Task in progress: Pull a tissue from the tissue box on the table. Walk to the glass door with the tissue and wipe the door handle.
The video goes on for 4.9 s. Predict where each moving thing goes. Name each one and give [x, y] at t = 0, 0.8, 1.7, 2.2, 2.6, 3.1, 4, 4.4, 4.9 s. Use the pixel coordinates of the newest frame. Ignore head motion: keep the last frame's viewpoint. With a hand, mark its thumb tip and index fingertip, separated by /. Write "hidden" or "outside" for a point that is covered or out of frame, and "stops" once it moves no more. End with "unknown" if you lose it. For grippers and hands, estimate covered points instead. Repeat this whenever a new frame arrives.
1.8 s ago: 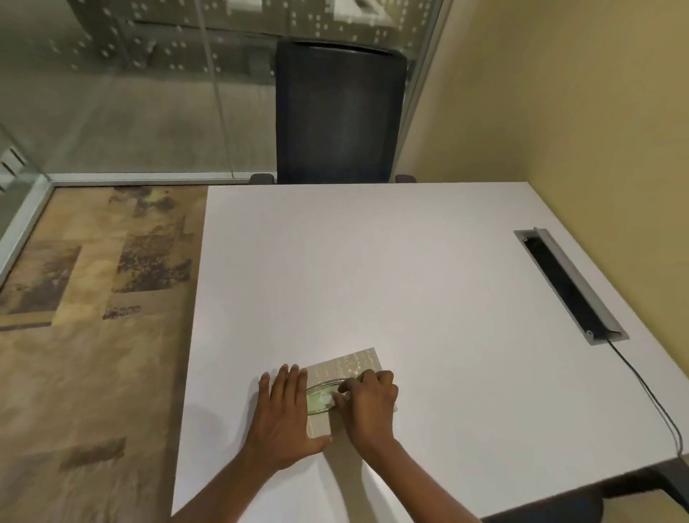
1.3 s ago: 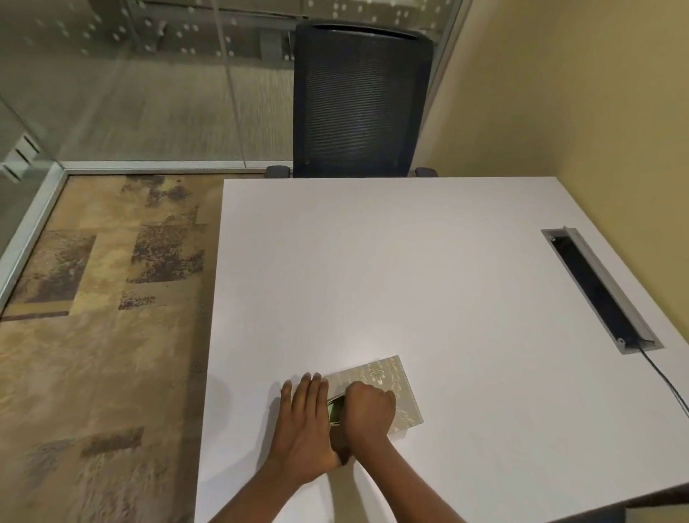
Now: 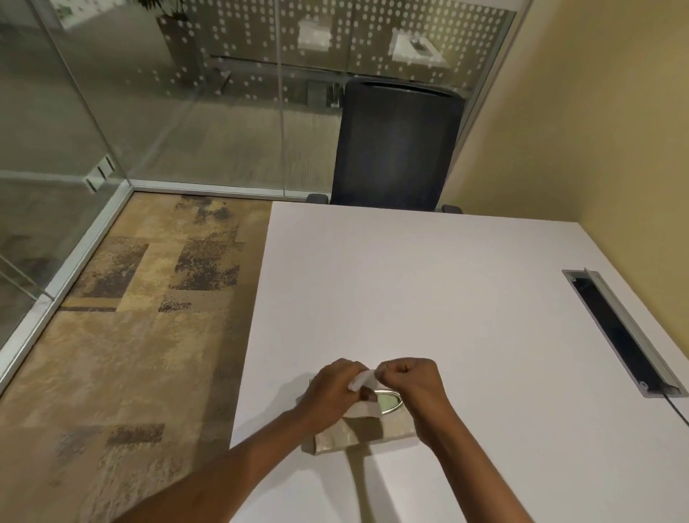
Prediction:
white paper tissue: [364, 380] outside hidden hidden hidden hidden hidden hidden hidden
left hand: [370, 390]/[370, 382] outside unknown
right hand: [380, 383]/[385, 394] outside unknown

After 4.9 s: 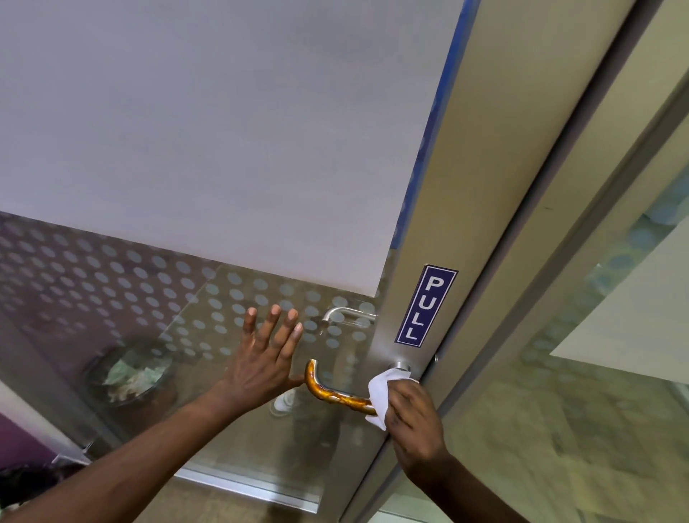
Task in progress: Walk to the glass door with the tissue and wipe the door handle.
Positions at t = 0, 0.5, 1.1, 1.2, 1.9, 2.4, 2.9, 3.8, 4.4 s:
white paper tissue: [384, 395] [352, 398] [315, 384] [311, 377] [300, 352] [245, 389] [386, 430] [333, 400] [319, 377]
left hand: [313, 368]/[300, 313] [305, 364]/[301, 312] [298, 368]/[301, 314] [297, 368]/[301, 314] [277, 350]/[280, 312] [271, 349]/[257, 292] [269, 354]/[255, 291] [269, 359]/[258, 291] [268, 360]/[258, 290]
right hand: [370, 404]/[382, 393] [343, 399]/[352, 392] [319, 382]/[324, 384] [315, 376]/[320, 377] [288, 401]/[283, 386] [244, 391]/[240, 390] [394, 432]/[389, 418] [329, 412]/[340, 381] [299, 392]/[311, 359]

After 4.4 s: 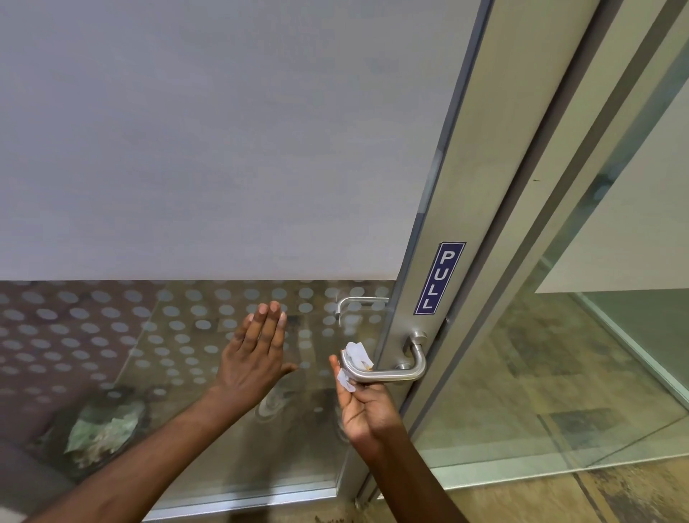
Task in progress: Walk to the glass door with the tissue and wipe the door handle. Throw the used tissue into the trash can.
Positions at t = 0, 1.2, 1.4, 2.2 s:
white paper tissue: [354, 364] [330, 357] [269, 395] outside
left hand: [292, 365]/[278, 301] [293, 378]/[267, 311] [247, 417]/[212, 347] outside
right hand: [339, 382]/[344, 350] [359, 396]/[333, 365] [294, 402]/[259, 393] outside

